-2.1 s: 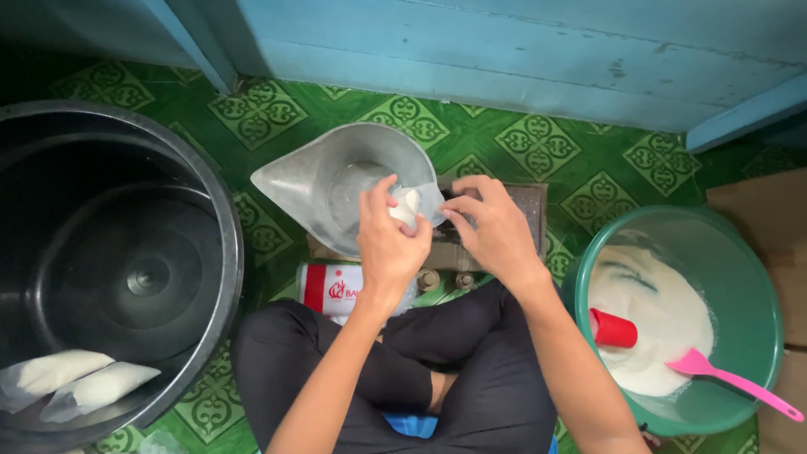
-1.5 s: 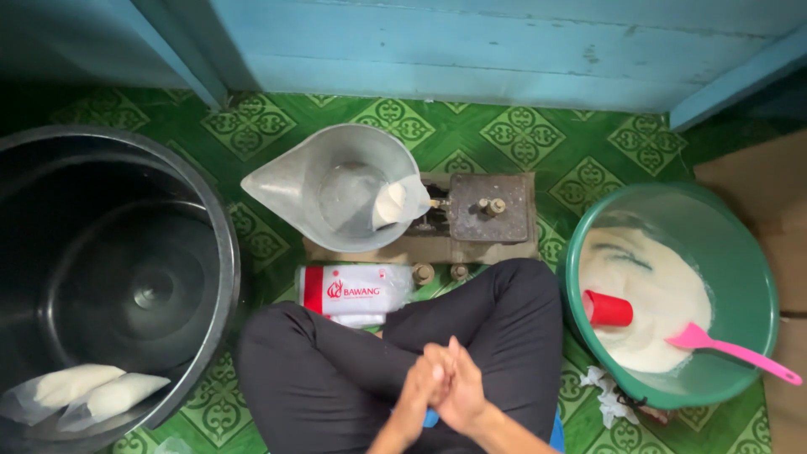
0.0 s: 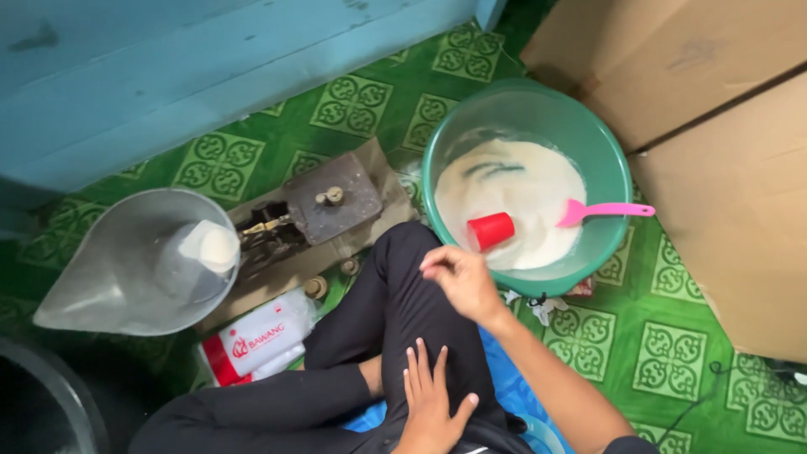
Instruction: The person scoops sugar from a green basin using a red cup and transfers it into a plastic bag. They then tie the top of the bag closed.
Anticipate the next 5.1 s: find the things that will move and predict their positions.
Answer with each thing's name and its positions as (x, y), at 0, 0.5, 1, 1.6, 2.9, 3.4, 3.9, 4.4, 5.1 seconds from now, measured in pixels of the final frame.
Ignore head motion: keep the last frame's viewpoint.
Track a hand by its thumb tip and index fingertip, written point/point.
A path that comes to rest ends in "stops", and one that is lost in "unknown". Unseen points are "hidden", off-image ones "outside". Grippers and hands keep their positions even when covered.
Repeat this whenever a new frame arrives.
red plastic cup: (490, 231) (489, 228) (488, 228) (498, 201) (497, 151) (472, 168) (490, 193) (504, 205) (513, 203)
left hand: (474, 396)/(443, 348) (481, 400)/(452, 344) (490, 383)/(463, 325) (437, 238)/(431, 208) (432, 229)/(435, 219) (433, 229)/(435, 220) (435, 229)/(437, 220) stops
right hand: (426, 269)/(424, 267) (517, 205)/(509, 206) (475, 235)/(513, 216) (497, 219)/(523, 179) (489, 160)/(514, 136) (470, 180)/(489, 146) (499, 192)/(523, 156) (519, 200)/(526, 180) (514, 217)/(538, 182)

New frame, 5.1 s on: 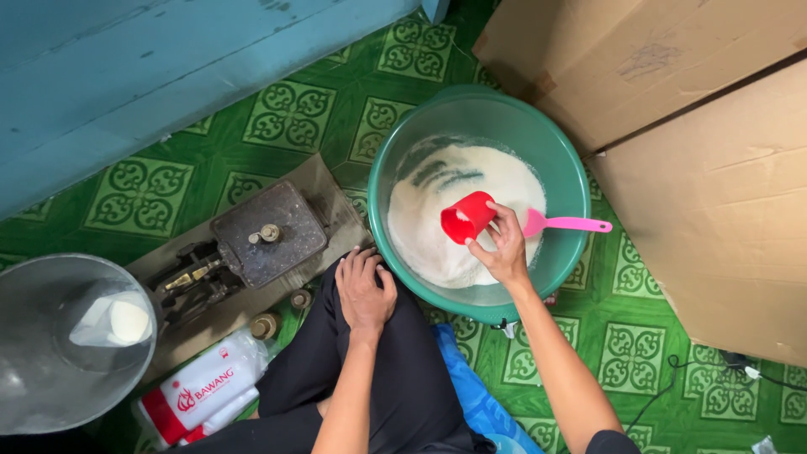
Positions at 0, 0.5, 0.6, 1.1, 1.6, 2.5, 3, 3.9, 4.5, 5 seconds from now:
red plastic cup: (468, 217) (467, 217) (462, 218) (315, 260) (62, 345) (2, 357) outside outside outside outside
left hand: (378, 267)/(382, 261) (386, 278)/(383, 266) (386, 291)/(378, 268) (346, 389)/(334, 364) (325, 390)/(335, 384) stops
right hand: (464, 244)/(487, 205) (477, 236)/(489, 190) (475, 233)/(485, 188) (330, 280)/(335, 215) (77, 375)/(65, 294) (42, 388)/outside (41, 392)/outside (39, 394)/outside (35, 398)/outside (34, 405)/outside

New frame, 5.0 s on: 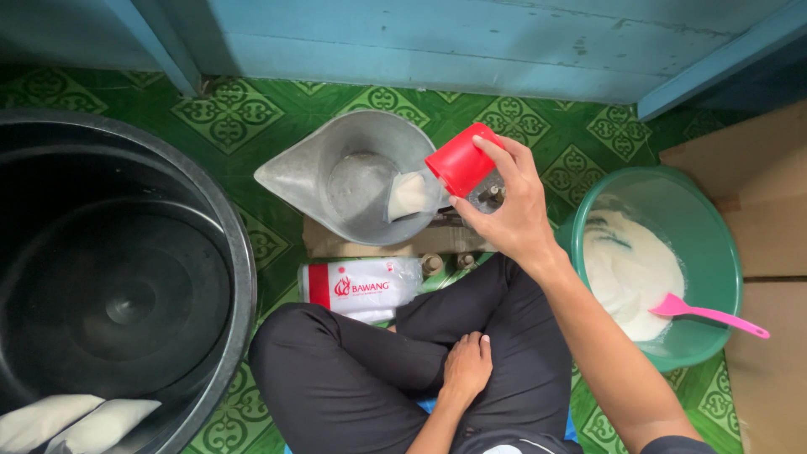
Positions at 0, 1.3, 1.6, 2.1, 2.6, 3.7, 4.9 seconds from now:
red plastic cup: (463, 160) (455, 158) (461, 158) (463, 157) (478, 155) (459, 162) (504, 195)
right hand: (456, 200)/(479, 139) (447, 198)/(470, 138) (450, 198)/(476, 136) (449, 196)/(476, 137) (464, 191)/(496, 133) (451, 201)/(473, 145) (545, 209)/(550, 168)

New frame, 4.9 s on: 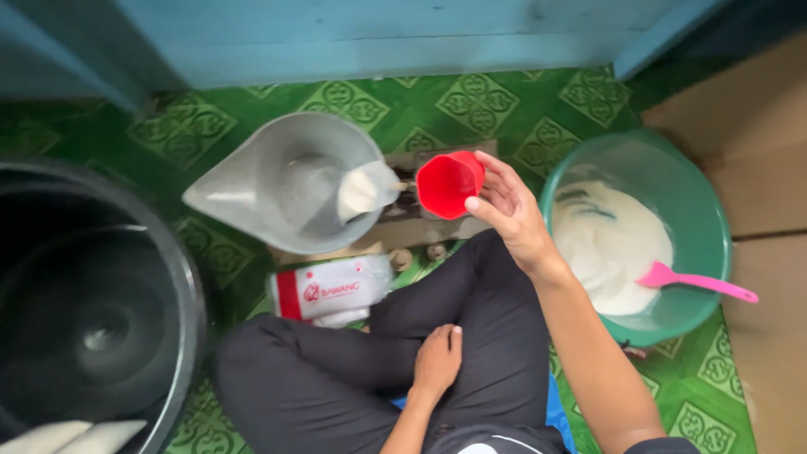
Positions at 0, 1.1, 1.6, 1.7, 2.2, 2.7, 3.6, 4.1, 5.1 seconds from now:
red plastic cup: (449, 184) (563, 252) (563, 252) (563, 252) (571, 253) (578, 252) stops
small clear bag of sugar: (364, 190) (364, 190) (364, 190) (364, 190) (364, 190) (364, 190) (363, 190) (330, 189) (313, 202)
left hand: (456, 330)/(457, 332) (469, 326)/(468, 331) (472, 326)/(469, 330) (472, 327)/(470, 330) (464, 354)/(460, 346) unknown
right hand: (468, 202)/(476, 156) (579, 262)/(599, 238) (583, 260)/(599, 241) (583, 258)/(599, 240) (615, 250)/(614, 247) (579, 226)/(581, 217) (387, 172)/(410, 192) (340, 167)/(367, 185) (311, 190)/(335, 220)

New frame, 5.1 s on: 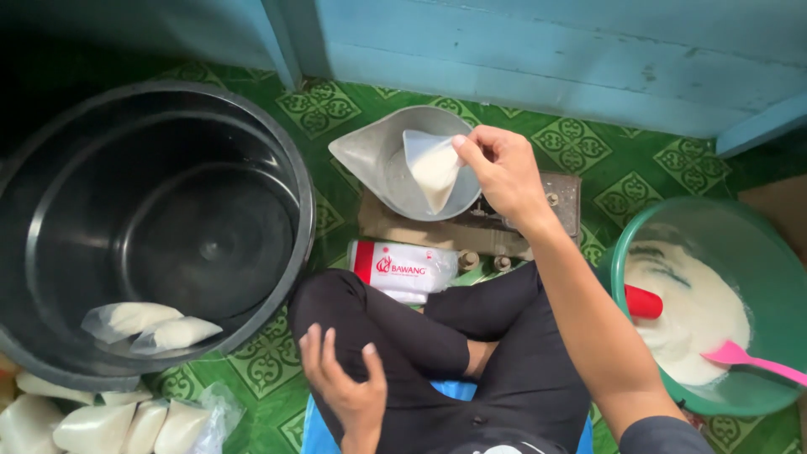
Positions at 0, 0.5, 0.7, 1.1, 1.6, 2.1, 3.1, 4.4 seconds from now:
small clear bag of sugar: (432, 168) (443, 271) (451, 268) (466, 283) (475, 297) (478, 303) (487, 304) (492, 301)
left hand: (366, 346)/(331, 331) (494, 284)/(423, 247) (486, 286)/(437, 254) (468, 297)/(451, 253) (469, 299)/(458, 262) (471, 298)/(465, 267) (469, 305)/(468, 265) (487, 306)/(480, 266)
right hand: (456, 142)/(465, 170) (470, 245)/(480, 274) (488, 250)/(501, 277) (515, 271)/(517, 246) (510, 276)/(516, 270) (504, 295)/(507, 267) (506, 291)/(515, 265) (523, 292)/(524, 270)

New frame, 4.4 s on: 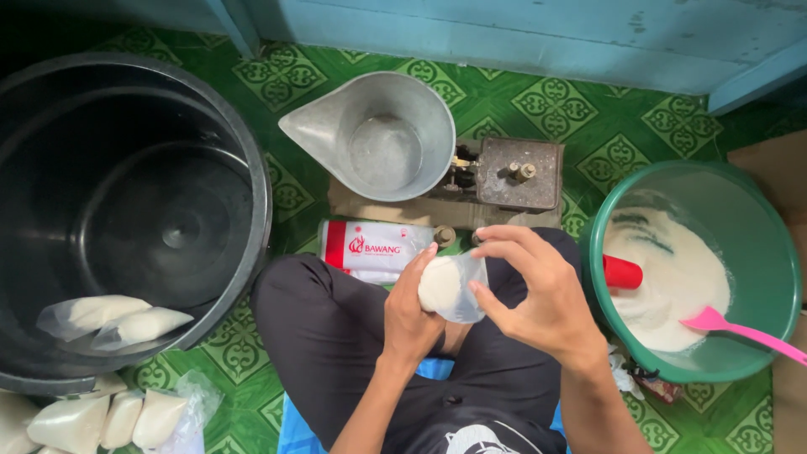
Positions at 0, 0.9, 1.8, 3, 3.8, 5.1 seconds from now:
small clear bag of sugar: (448, 285) (446, 235) (423, 148) (426, 149) stops
left hand: (445, 289)/(434, 249) (457, 246)/(432, 192) (401, 149)/(393, 134) (416, 146)/(409, 125) (482, 257)/(482, 242) (361, 248)/(326, 248)
right hand: (472, 279)/(472, 256) (457, 192)/(453, 191) (431, 112)/(425, 105) (445, 134)/(447, 115) (484, 131)/(477, 136) (628, 265)/(658, 272)

